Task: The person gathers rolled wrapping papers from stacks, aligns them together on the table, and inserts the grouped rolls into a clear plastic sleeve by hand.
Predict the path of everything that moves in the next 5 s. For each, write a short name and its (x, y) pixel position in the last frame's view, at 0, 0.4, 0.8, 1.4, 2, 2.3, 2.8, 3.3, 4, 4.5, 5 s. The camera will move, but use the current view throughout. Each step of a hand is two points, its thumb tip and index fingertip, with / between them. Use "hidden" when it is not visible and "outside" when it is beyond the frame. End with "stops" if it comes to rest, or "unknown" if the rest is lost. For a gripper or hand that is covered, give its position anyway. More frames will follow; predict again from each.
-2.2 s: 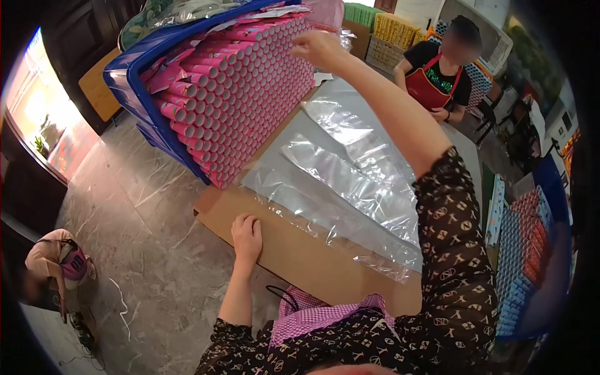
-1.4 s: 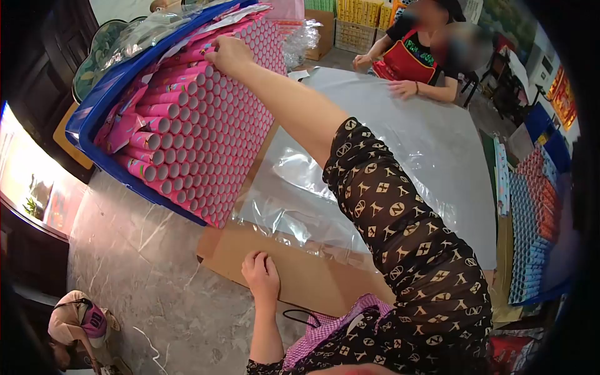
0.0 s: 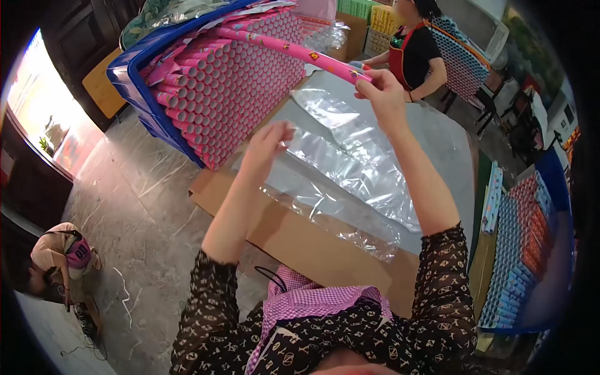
pink wrapping paper roll: (292, 50) (339, 102) (376, 165) (389, 209) (382, 257) (388, 254) (396, 250) (391, 255) (391, 259) (392, 255) (393, 252)
left hand: (279, 124)/(288, 123) (321, 88)/(335, 90) (302, 105)/(313, 104) (298, 158)/(305, 151) (301, 236)/(305, 225) (312, 230)/(315, 220) (321, 224)/(327, 214) (312, 231)/(319, 221) (317, 244)/(322, 231) (321, 239)/(325, 227) (322, 229)/(328, 219)
right hand: (357, 80)/(362, 76) (406, 161)/(412, 150) (432, 235)/(441, 224) (449, 261)/(457, 251) (441, 282)/(444, 269) (445, 281)/(447, 270) (444, 278)/(448, 266) (439, 278)/(442, 267) (386, 246)/(391, 212) (380, 207)/(380, 180) (379, 229)/(378, 209)

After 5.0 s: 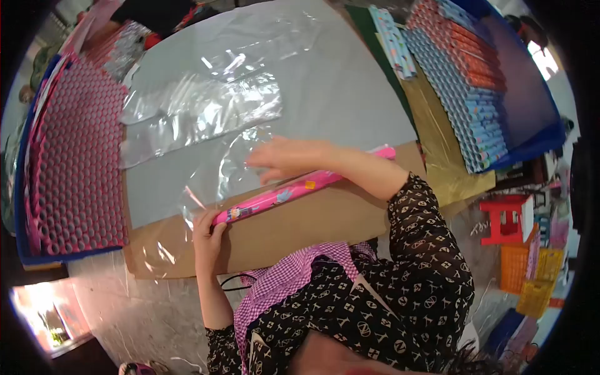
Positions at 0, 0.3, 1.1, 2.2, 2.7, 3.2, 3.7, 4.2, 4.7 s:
pink wrapping paper roll: (307, 185) (312, 181) (342, 134) (336, 133) (335, 138) (326, 150) (329, 141) (340, 132) (335, 136)
light blue wrapping paper roll: hidden hidden hidden (482, 33) (482, 33) (467, 25) (476, 33) (461, 125) (357, 162)
left hand: (222, 225)/(218, 212) (225, 221)/(220, 209) (261, 180)/(257, 169) (258, 183)/(252, 171) (259, 185)/(253, 173) (254, 192)/(248, 181) (255, 188)/(250, 176) (261, 180)/(257, 171) (262, 176)/(256, 168)
right hand: (266, 185)/(250, 165) (314, 194)/(308, 178) (342, 140)/(336, 133) (344, 256)/(317, 238) (436, 20)/(432, 20) (453, 13)/(441, 9) (453, 24)/(441, 18) (395, 150)/(377, 146) (311, 203)/(293, 203)

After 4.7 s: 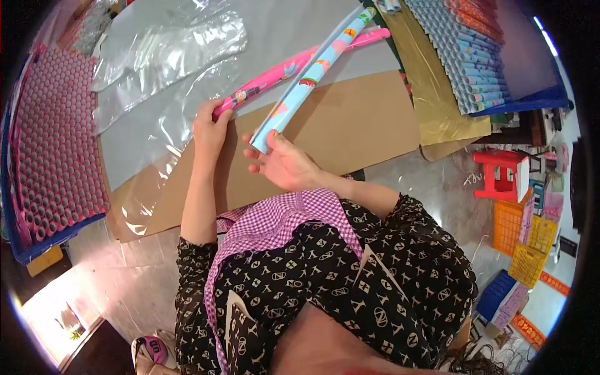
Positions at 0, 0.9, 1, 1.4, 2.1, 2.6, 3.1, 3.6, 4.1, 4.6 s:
light blue wrapping paper roll: (317, 70) (290, 84) (289, 84) (289, 78) (304, 71) (320, 69) (305, 73) (316, 62) (333, 61) (329, 63)
left hand: (227, 110)/(221, 102) (223, 112)/(221, 100) (222, 113)/(221, 100) (214, 118)/(223, 100) (231, 124)/(227, 102) (227, 123)/(223, 102) (233, 121)/(226, 102) (238, 123)/(226, 99) (234, 122)/(223, 100) (233, 126)/(222, 104)
right hand: (275, 129)/(257, 131) (243, 114)/(236, 119) (243, 113)/(235, 118) (239, 109)/(234, 112) (235, 107)/(230, 119) (238, 109)/(235, 131) (316, 88)/(284, 50) (306, 83)/(289, 62) (308, 80)/(292, 40) unknown

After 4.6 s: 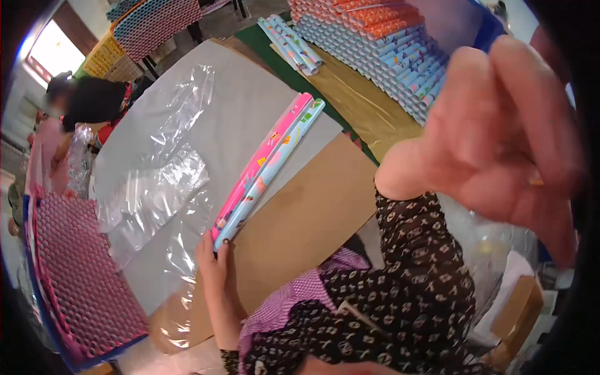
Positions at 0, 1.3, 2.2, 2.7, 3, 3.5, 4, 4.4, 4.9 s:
pink wrapping paper roll: (260, 161) (259, 163) (260, 166) (260, 162) (259, 161) (246, 176) stops
light blue wrapping paper roll: (269, 173) (271, 170) (272, 173) (271, 170) (269, 170) (258, 185) stops
orange wrapping paper roll: (396, 22) (396, 22) (385, 11) (402, 39) (406, 47) (279, 133) (298, 211) (284, 197) (280, 191)
right hand: (436, 102)/(411, 57) (364, 6)/(367, 12) (368, 12)/(370, 15) (401, 45)/(397, 48) (400, 73)/(399, 75) (383, 169)/(373, 152) (387, 168)/(364, 160) (349, 139)/(336, 135) (335, 126)/(326, 123)

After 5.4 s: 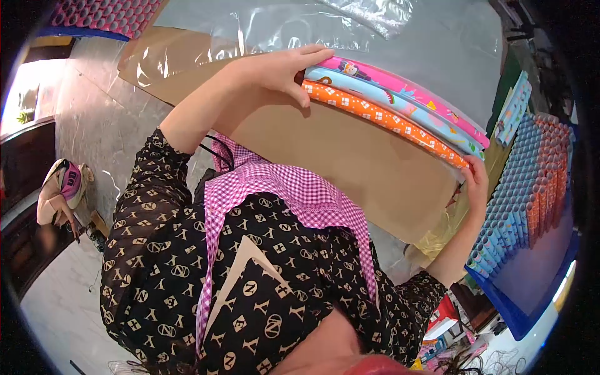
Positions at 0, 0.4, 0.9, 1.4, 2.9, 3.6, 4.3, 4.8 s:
pink wrapping paper roll: (422, 97) (420, 94) (417, 94) (409, 92) (410, 109) stops
light blue wrapping paper roll: (412, 110) (411, 107) (409, 105) (404, 105) (402, 121) stops
orange wrapping paper roll: (398, 125) (396, 121) (401, 120) (397, 120) (393, 134) stops
clear plastic sleeve: (234, 39) (234, 39) (234, 39) (234, 39) (225, 40) (235, 36) (241, 11) (242, 10)
left hand: (309, 106)/(330, 55) (310, 102)/(331, 53) (311, 95)/(330, 54) (311, 90)/(323, 47) (248, 49)/(257, 45) (220, 34)/(220, 21) (294, 41)/(290, 33) (310, 49)/(302, 42)
right hand: (464, 169)/(465, 160) (465, 164)/(467, 155) (381, 137)/(406, 89) (342, 110)/(353, 57) (341, 107)/(351, 65) (345, 105)/(359, 66) stops

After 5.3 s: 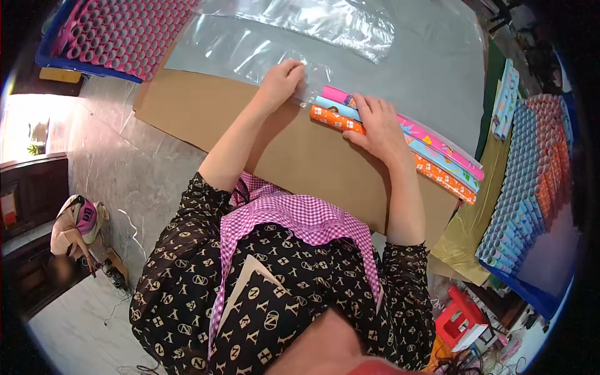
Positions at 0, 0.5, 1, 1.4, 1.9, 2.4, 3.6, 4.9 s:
clear plastic sleeve: (249, 53) (245, 62) (240, 65) (240, 60) (259, 56) (264, 58) (260, 58) (270, 62)
left hand: (304, 70)/(304, 70) (310, 113)/(312, 100) (298, 86)/(296, 91) (307, 85)/(299, 88) (335, 103)/(327, 98) (326, 79)/(321, 81) (321, 80)/(316, 83) (321, 95)/(317, 91)
right hand: (350, 134)/(357, 95) (351, 131)/(356, 95) (352, 126)/(356, 91) (348, 134)/(349, 99) (345, 142)/(346, 97) (347, 143)/(346, 109) (350, 132)/(350, 99) (350, 115)/(354, 90)

